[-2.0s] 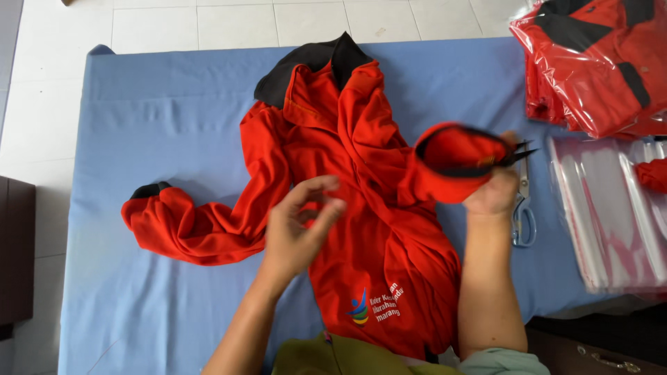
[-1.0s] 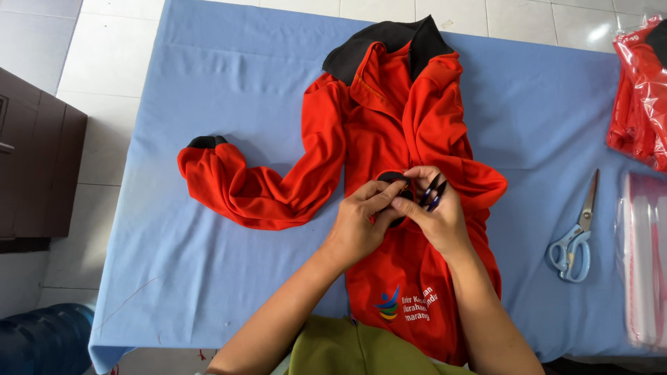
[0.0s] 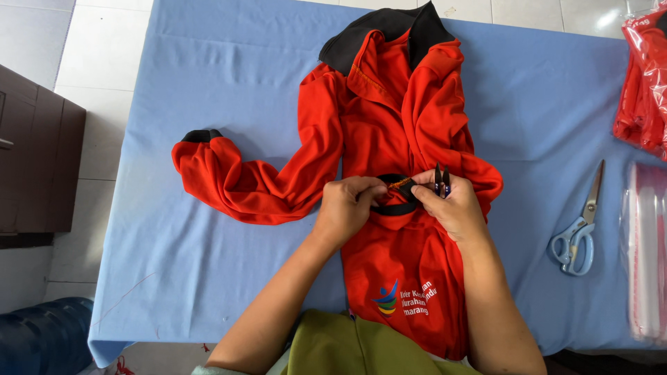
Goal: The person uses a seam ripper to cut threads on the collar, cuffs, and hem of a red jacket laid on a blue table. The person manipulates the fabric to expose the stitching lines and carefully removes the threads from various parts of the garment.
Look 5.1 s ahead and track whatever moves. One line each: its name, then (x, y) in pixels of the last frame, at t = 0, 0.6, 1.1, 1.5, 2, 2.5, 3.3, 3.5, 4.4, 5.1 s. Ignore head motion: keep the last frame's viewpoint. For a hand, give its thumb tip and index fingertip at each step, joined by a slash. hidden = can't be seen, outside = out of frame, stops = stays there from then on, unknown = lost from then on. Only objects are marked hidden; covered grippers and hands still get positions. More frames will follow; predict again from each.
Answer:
red jacket with black collar: (396, 161) (397, 159) (402, 165) (395, 168) (392, 178) (407, 189) (435, 182) (436, 181) (415, 102) (408, 117)
small black thread snips: (442, 182) (446, 180) (447, 183) (462, 183) (443, 196) (484, 175) (535, 148) (558, 163) (617, 49) (624, 228)
left hand: (384, 190)/(387, 192) (360, 174)/(370, 182) (3, 278)/(56, 275) (36, 285)/outside (395, 237)/(388, 220) (294, 198)/(286, 201) (353, 172)/(332, 183) (348, 155)/(338, 164) (277, 43)/(262, 7) (210, 176)/(227, 167)
right hand: (414, 197)/(414, 186) (415, 192)/(415, 184) (416, 193)/(417, 191) (438, 201)/(434, 195) (428, 210)/(422, 202) (568, 141)/(596, 137) (512, 149)/(541, 176) (521, 179)/(549, 191) (581, 62)/(576, 62) (584, 229)/(587, 216)

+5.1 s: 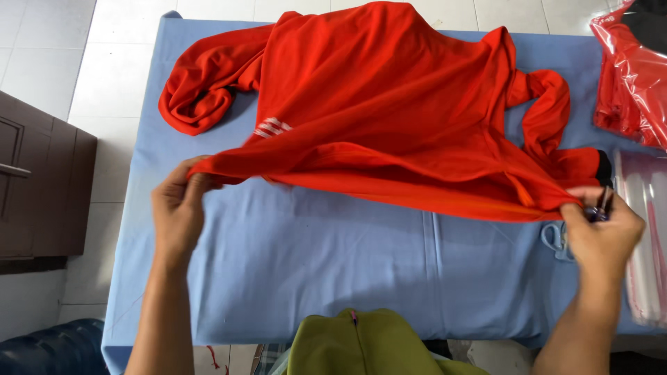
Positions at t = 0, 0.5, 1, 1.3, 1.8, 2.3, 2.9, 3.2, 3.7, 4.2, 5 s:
red jacket with black collar: (386, 115) (377, 130) (376, 129) stops
small black thread snips: (601, 206) (486, 223) (501, 216) (475, 213) (484, 239) (484, 234) (462, 237) (456, 240) (466, 232) (460, 220) (437, 222)
left hand: (207, 178)/(222, 170) (240, 207)/(230, 195) (181, 189)/(185, 157) (369, 209)/(378, 196) (439, 233)/(433, 235) (428, 222)/(426, 229) (433, 233)/(430, 236) (436, 239)/(433, 242) (429, 222)/(428, 229) (429, 215)/(427, 220) (424, 209)/(421, 218)
right hand: (566, 210)/(566, 198) (468, 244)/(469, 221) (469, 222)/(470, 212) (452, 223)/(451, 212) (460, 234)/(465, 236) (471, 235)/(465, 226) (454, 243)/(459, 232) (448, 246)/(457, 243) (445, 236)/(449, 223) (441, 222)/(441, 225) (434, 231)/(443, 234)

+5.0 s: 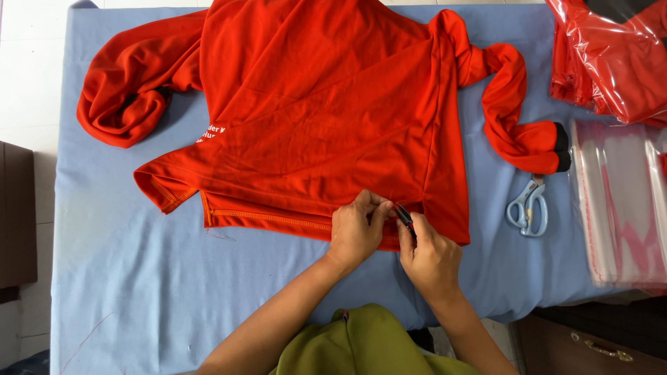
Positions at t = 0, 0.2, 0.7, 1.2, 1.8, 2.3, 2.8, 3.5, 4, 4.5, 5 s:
small black thread snips: (404, 218) (403, 215) (484, 219) (457, 242) (427, 233) (410, 228) (397, 233) (374, 220) (376, 216) (376, 213) (398, 211)
left hand: (390, 206)/(387, 215) (391, 207)/(388, 215) (372, 200)/(381, 215) unknown
right hand: (402, 227)/(412, 230) (403, 224)/(409, 222) (477, 214)/(477, 221) (433, 247)/(434, 233) (401, 228)/(398, 232) (389, 230)/(389, 228) (381, 239)/(382, 230) (377, 231)/(383, 225) (380, 225)/(383, 221) (381, 222)/(383, 215) (380, 214)/(383, 207)

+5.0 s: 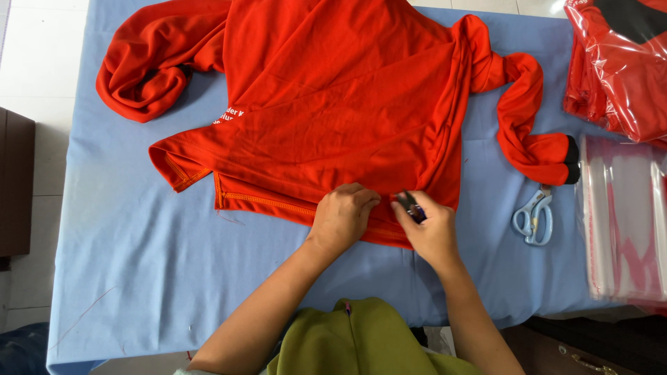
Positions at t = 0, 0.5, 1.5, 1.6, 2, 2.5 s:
small black thread snips: (412, 207) (433, 198) (509, 204) (506, 194) (356, 203) (534, 155)
right hand: (393, 209)/(397, 203) (413, 202)/(409, 195) (500, 204)/(505, 191) (495, 190)/(504, 180) (341, 210)/(343, 204) (514, 155)/(524, 153)

